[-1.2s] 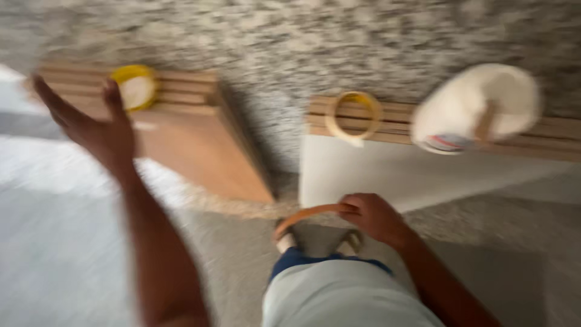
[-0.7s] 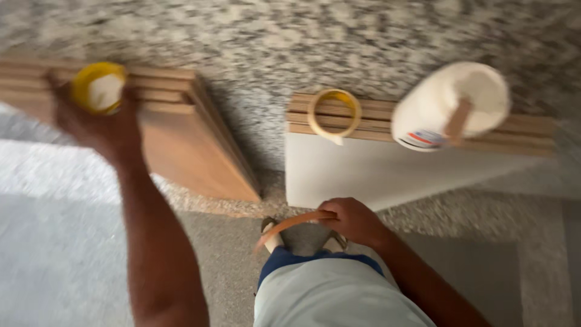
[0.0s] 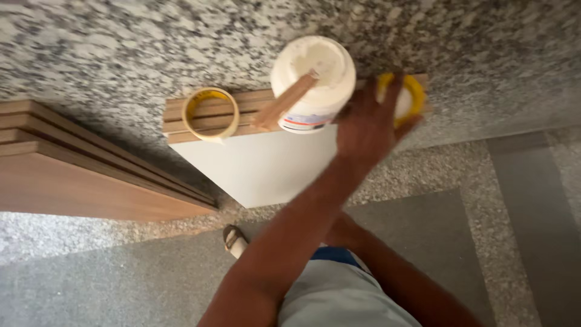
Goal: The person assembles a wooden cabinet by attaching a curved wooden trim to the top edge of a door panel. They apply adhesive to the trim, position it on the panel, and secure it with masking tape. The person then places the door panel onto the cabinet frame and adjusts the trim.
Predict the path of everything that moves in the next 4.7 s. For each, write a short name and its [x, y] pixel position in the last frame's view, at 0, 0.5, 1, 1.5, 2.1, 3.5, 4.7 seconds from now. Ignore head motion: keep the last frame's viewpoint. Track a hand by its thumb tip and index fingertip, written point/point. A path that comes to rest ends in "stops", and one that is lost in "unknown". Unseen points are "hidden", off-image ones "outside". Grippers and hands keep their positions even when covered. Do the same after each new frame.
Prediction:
yellow plastic lid with glue: [400, 97] [379, 95] [379, 95] hidden hidden hidden hidden
curved orange-brown trim strip: hidden hidden [145, 207] outside outside outside outside
left hand: [419, 122]/[400, 73] [308, 211]/[303, 206] [69, 220]/[80, 213] outside outside outside outside
right hand: [298, 224]/[300, 219] [300, 208]/[301, 202] [191, 211]/[187, 213] [39, 90]/[45, 86] [34, 120]/[38, 92] [56, 88]/[57, 78] [65, 162]/[86, 130]

